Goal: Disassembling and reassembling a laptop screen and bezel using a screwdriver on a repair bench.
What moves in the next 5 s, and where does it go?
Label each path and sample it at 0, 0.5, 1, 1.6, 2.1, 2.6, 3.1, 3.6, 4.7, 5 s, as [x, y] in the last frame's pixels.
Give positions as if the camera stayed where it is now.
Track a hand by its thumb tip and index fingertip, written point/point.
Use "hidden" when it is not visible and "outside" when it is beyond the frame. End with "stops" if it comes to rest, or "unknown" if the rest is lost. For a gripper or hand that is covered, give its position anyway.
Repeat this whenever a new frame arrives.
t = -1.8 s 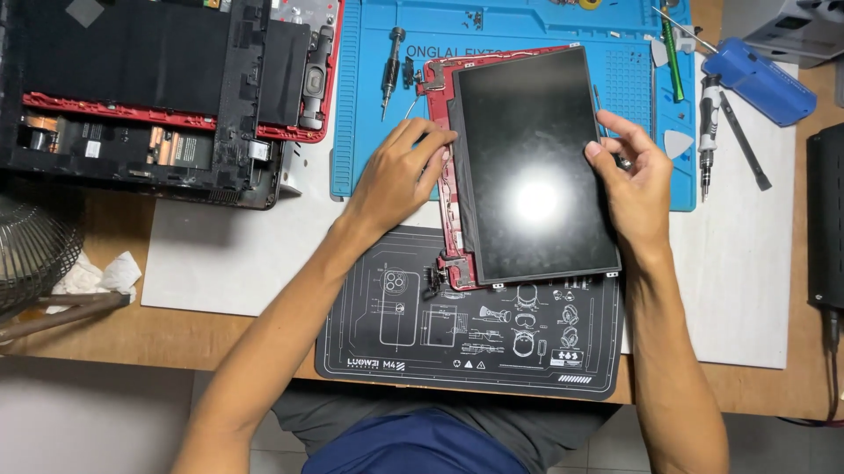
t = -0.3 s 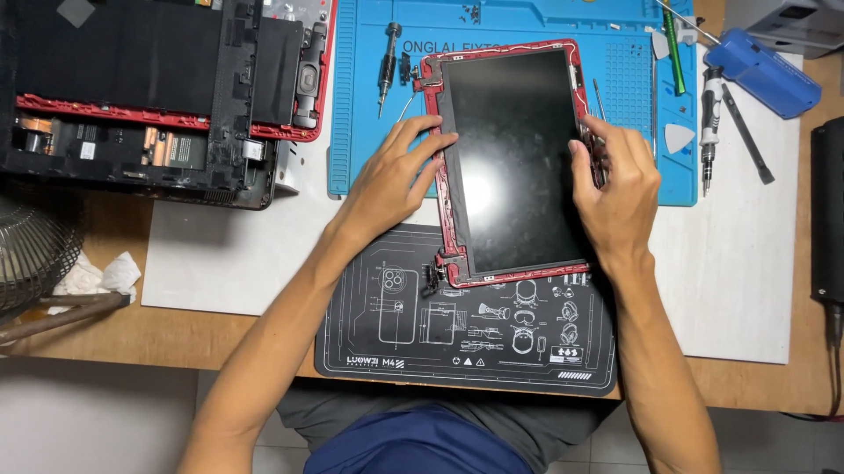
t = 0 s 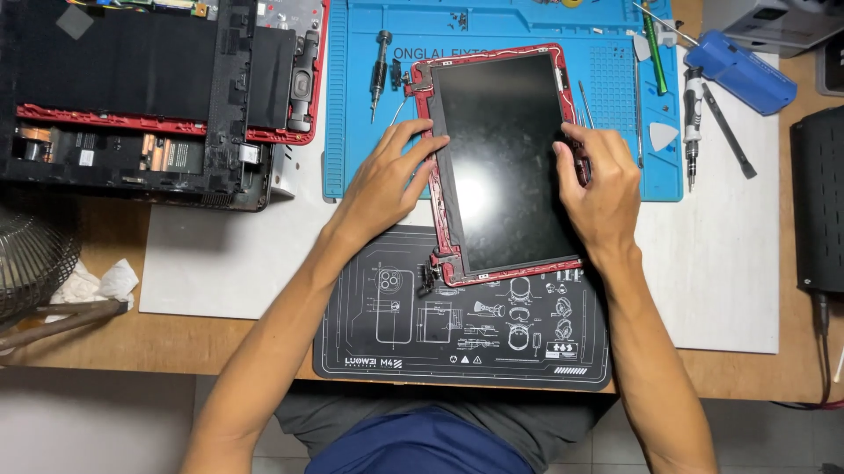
laptop screen in red lid: [501, 165] [500, 165] [508, 168] [508, 166] [551, 170] [531, 243] [427, 226] [446, 223] [453, 214] [482, 184]
long black screwdriver with blue cap: [588, 116] [588, 116] [588, 116] [588, 116] [588, 116] [588, 116] [588, 116] [600, 150] [633, 152] [710, 128]
silver tweezers: hidden hidden [596, 189] [596, 189] [596, 189] [596, 189] [596, 189] [598, 161] [628, 152] [690, 142]
left hand: [430, 163]/[444, 144] [431, 155]/[432, 148] [457, 107]/[461, 91] [477, 76]/[479, 63] [476, 101]/[474, 83] [427, 246]/[434, 213] [344, 259]/[344, 242] [374, 250]/[371, 228] [383, 238]/[382, 219] [423, 202]/[419, 182]
right hand: [557, 143]/[562, 127] [569, 163]/[572, 146] [541, 347]/[524, 295] [524, 314]/[533, 281] [574, 261]/[589, 233] [669, 257]/[643, 235] [628, 179]/[638, 161] [609, 181]/[616, 149] [626, 169]/[639, 165] [684, 161]/[695, 166]

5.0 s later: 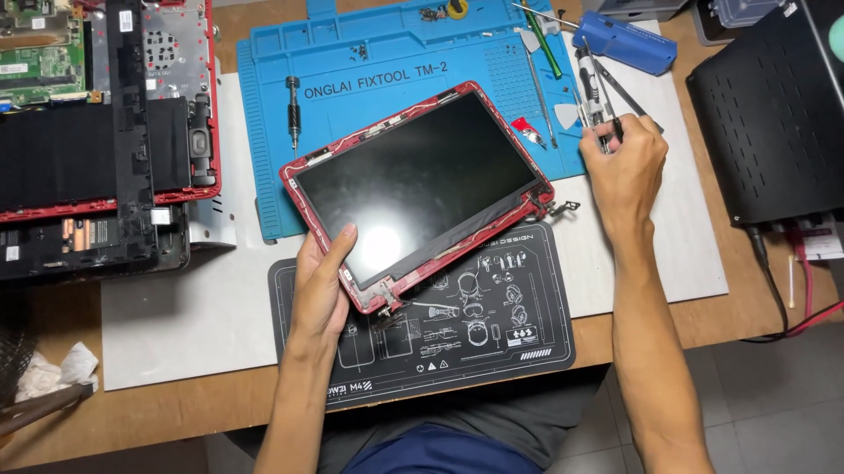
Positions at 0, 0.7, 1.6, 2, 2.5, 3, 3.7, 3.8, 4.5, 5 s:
laptop screen in red lid: [415, 195] [426, 168] stops
long black screwdriver with blue cap: [605, 99] [603, 84] [519, 91] [500, 74] [411, 122] [340, 124] [346, 136] [345, 137] [344, 141] [352, 142]
silver tweezers: [587, 116] [589, 116] hidden hidden hidden [577, 152] stops
left hand: [352, 225]/[348, 207] [339, 246]/[323, 214] [383, 148]/[394, 137] [384, 159]/[390, 148] [391, 163]/[375, 129] [393, 166]/[383, 137] [376, 159]/[377, 151] [377, 159]/[378, 153] [381, 162]/[382, 161] [382, 162]/[383, 163]
right hand: [592, 134]/[603, 136] [609, 108]/[618, 76] [586, 78]/[592, 75] [583, 79]/[590, 76] [540, 112]/[552, 102] [513, 128]/[522, 119] [504, 140]/[515, 127] stops

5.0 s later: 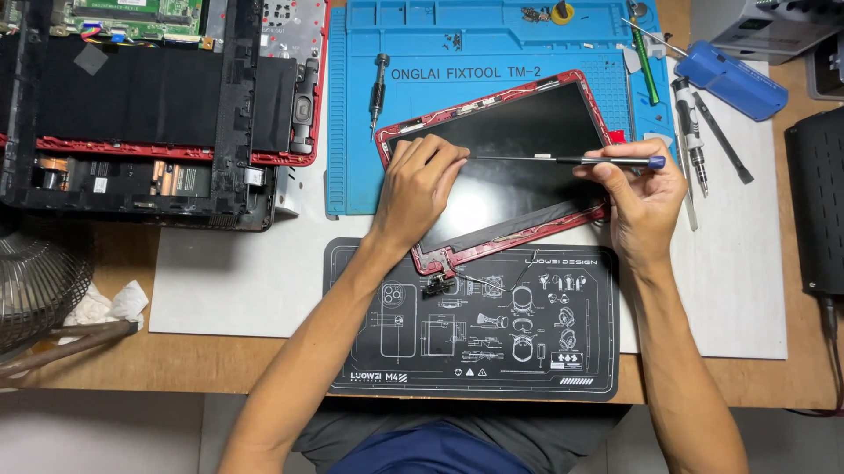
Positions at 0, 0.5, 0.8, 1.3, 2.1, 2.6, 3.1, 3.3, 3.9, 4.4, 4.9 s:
long black screwdriver with blue cap: [567, 159] [578, 158] [577, 159] [577, 157] [593, 149] [596, 149] [623, 139] [617, 142] stops
right hand: [601, 157]/[615, 148] [614, 152]/[625, 142] [613, 152]/[625, 142] [617, 151]/[626, 141] [633, 148]/[647, 136] [640, 146]/[651, 135] [670, 139]/[685, 129] stops

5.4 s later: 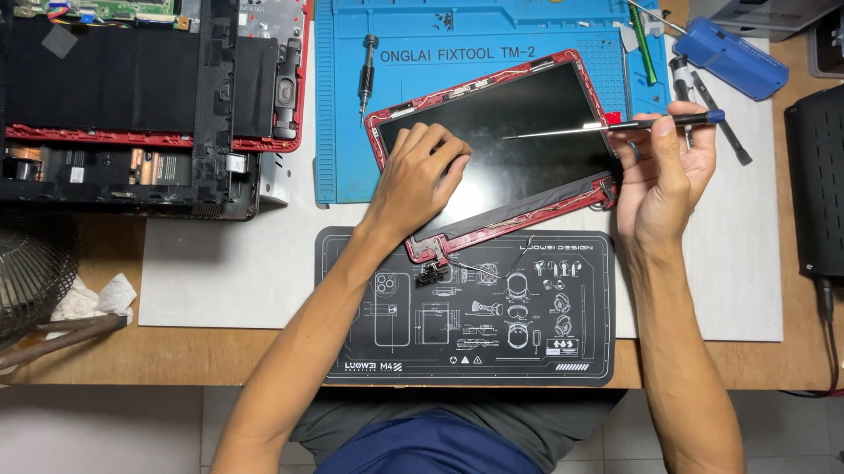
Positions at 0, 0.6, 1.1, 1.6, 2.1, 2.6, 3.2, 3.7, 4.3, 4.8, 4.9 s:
long black screwdriver with blue cap: [613, 126] [609, 130] [607, 131] [607, 131] [610, 133] [605, 135] [646, 129] [704, 128] [700, 126] [707, 122] [711, 119]
right hand: [662, 121]/[675, 111] [660, 121]/[669, 111] [656, 121]/[666, 111] [657, 120]/[666, 110] [659, 118]/[666, 110] [647, 121]/[701, 89] [696, 111]/[782, 104] [748, 120]/[827, 100] [737, 113]/[806, 102] [748, 103]/[822, 92] [758, 101]/[821, 96]

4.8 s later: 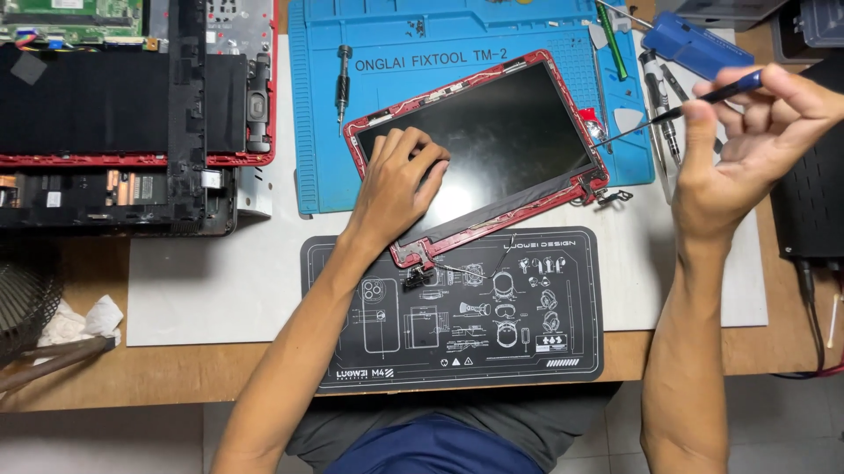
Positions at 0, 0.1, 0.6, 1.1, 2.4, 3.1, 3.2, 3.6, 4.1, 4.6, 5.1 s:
long black screwdriver with blue cap: [670, 113] [673, 111] [668, 113] [666, 107] [614, 99] [548, 142] [548, 144] [550, 139] [549, 141] [546, 142] [562, 105]
left hand: [445, 163]/[443, 160] [444, 163]/[443, 159] [444, 163]/[442, 160] [443, 162]/[442, 159] [443, 158]/[441, 148] [455, 171]/[446, 161] [455, 169]/[447, 162] [446, 159]/[440, 160] [445, 159]/[434, 162] [447, 160]/[438, 163] [461, 171]/[439, 121]
right hand: [707, 93]/[773, 79] [717, 91]/[773, 83] [712, 84]/[773, 84] [701, 84]/[765, 70] [636, 101]/[650, 95] [579, 141]/[589, 132] [576, 143]/[585, 134] [579, 141]/[590, 131] [581, 141]/[592, 132] [576, 144]/[586, 135] [589, 87]/[638, 40]

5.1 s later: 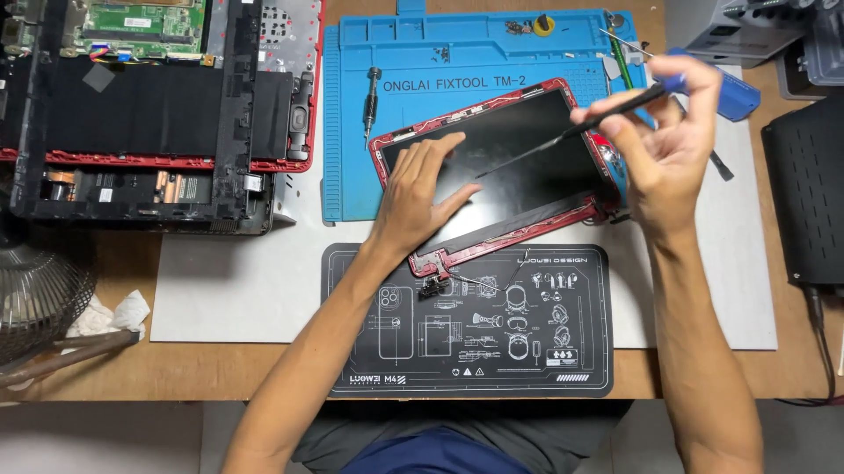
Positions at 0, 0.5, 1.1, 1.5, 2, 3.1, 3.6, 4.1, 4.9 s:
long black screwdriver with blue cap: [580, 128] [622, 31] [625, 32] [624, 29] [619, 25] [622, 26] [624, 30] [654, 23] [520, 81]
left hand: [480, 187]/[462, 139] [475, 182]/[459, 133] [470, 180]/[460, 140] [469, 180]/[459, 140] [468, 178]/[457, 139] [467, 178]/[461, 146] [465, 177]/[459, 146] [465, 176]/[459, 147] [457, 167]/[447, 151]
right hand: [606, 112]/[653, 72] [644, 11]/outside [646, 9]/outside [638, 7]/outside [637, 9]/outside outside [639, 3]/outside outside [535, 47]/[568, 33]

